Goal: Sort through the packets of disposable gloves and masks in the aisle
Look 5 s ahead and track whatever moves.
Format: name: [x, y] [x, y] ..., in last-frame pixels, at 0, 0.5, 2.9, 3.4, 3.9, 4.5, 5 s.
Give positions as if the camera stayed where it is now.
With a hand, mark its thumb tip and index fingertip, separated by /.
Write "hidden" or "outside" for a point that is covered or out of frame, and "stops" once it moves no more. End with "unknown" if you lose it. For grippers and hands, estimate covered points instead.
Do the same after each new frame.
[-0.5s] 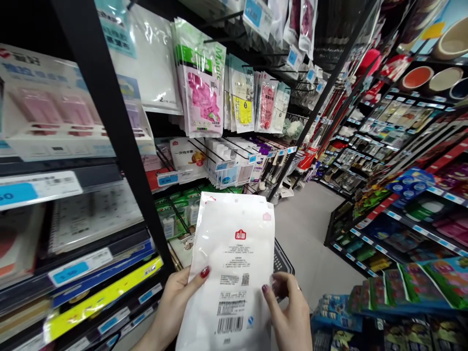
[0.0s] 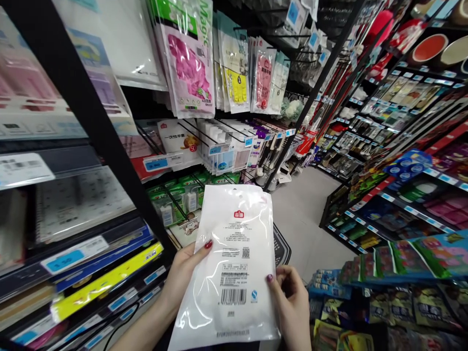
white disposable glove packet: [233, 268] [313, 253] hidden hidden [244, 252] [236, 279] [223, 292]
left hand: [215, 242]/[220, 238] [201, 243]/[200, 233] unknown
right hand: [270, 274]/[273, 279] [327, 286]/[330, 287] unknown

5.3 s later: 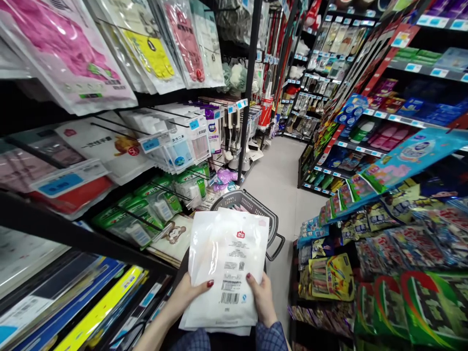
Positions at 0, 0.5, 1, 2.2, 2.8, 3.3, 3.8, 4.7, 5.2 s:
white disposable glove packet: [230, 268] [240, 264] [230, 268] [243, 266] [332, 270] [319, 269] [239, 237] [233, 269] [237, 272]
white disposable glove packet: hidden hidden hidden hidden [211, 265] [212, 268] [205, 248] hidden hidden
left hand: [212, 278]/[210, 263] [212, 283]/[215, 261] [214, 297]/[220, 269] [206, 276]/[209, 265] [192, 268]/[191, 255] [194, 268]/[194, 256] [210, 262]/[212, 257] [207, 276]/[203, 259] [213, 275]/[203, 253]
right hand: [249, 273]/[246, 267] [256, 271]/[257, 264] [247, 276]/[249, 261] [256, 271]/[256, 266] [298, 262]/[293, 260] [282, 261]/[277, 268] [234, 265]/[229, 264] [258, 260]/[257, 247] [274, 264]/[264, 259]

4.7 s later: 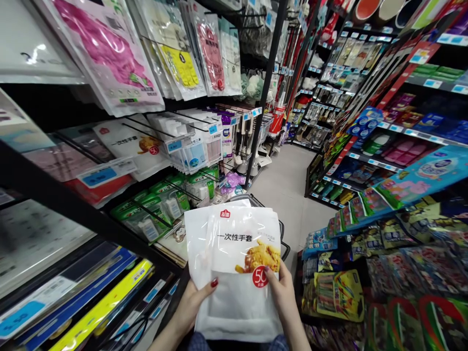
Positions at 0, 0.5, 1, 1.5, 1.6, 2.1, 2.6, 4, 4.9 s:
white disposable glove packet: [241, 273] [246, 276] [241, 281] [241, 278] [227, 273] [224, 270] hidden hidden hidden
white disposable glove packet: hidden hidden hidden hidden [286, 274] [260, 258] [230, 275] [213, 268] hidden
white disposable glove packet: hidden hidden hidden hidden hidden hidden hidden [269, 254] [224, 260]
left hand: [216, 277]/[211, 260] [222, 277]/[212, 254] [219, 282]/[220, 270] [215, 278]/[219, 274] [210, 275]/[214, 270] [221, 275]/[221, 272] [212, 283]/[217, 277] [198, 275]/[193, 261] [209, 253]/[212, 247]
right hand: [267, 266]/[266, 252] [282, 272]/[272, 266] [280, 282]/[267, 272] [286, 274]/[278, 279] [299, 273]/[291, 276] [262, 272]/[260, 288] [233, 271]/[225, 279] [291, 259]/[286, 270] [241, 272]/[238, 267]

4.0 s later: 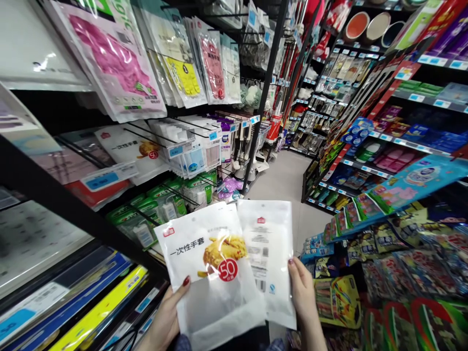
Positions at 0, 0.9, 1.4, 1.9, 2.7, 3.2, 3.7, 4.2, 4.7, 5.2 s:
white disposable glove packet: [211, 273] hidden hidden hidden [215, 225] [215, 225] [217, 227] [220, 226] [226, 224] [245, 215]
white disposable glove packet: [267, 258] [221, 263] [271, 254] [254, 240] [253, 236] [252, 240] [249, 242] [250, 243] [248, 233] [241, 234]
left hand: [196, 281]/[190, 267] [207, 258]/[210, 253] [270, 255]/[276, 258] [257, 239]/[263, 242] [213, 224]/[215, 220] [214, 223]/[216, 220] [216, 225]/[218, 221] [219, 226]/[223, 222] [225, 224]/[228, 215] [224, 214]/[223, 205]
right hand: [288, 263]/[284, 274] [239, 277]/[236, 271] unknown

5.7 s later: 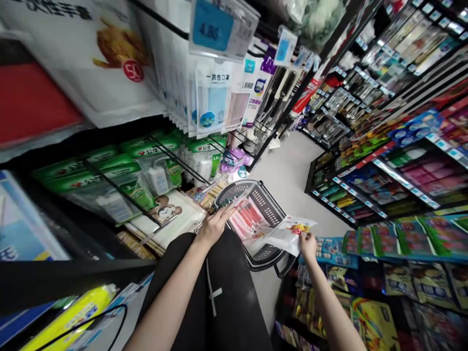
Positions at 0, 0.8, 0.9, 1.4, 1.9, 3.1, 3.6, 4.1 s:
white disposable glove packet: [234, 205] [236, 196] [233, 197] [230, 197] [229, 196] hidden [267, 229] [260, 232]
white disposable glove packet: [290, 235] [260, 235] [258, 235] [262, 235] [260, 231] hidden hidden hidden
left hand: [223, 216]/[236, 208] [226, 210]/[233, 205] [226, 209]/[233, 204] [223, 209]/[230, 203] [222, 207]/[226, 202] [206, 249]/[193, 229] [204, 239]/[194, 223] [200, 244]/[195, 223]
right hand: [302, 233]/[304, 232] [260, 234]/[263, 236] [258, 233]/[261, 235] [257, 237]/[258, 241] [258, 231]/[257, 239] unknown

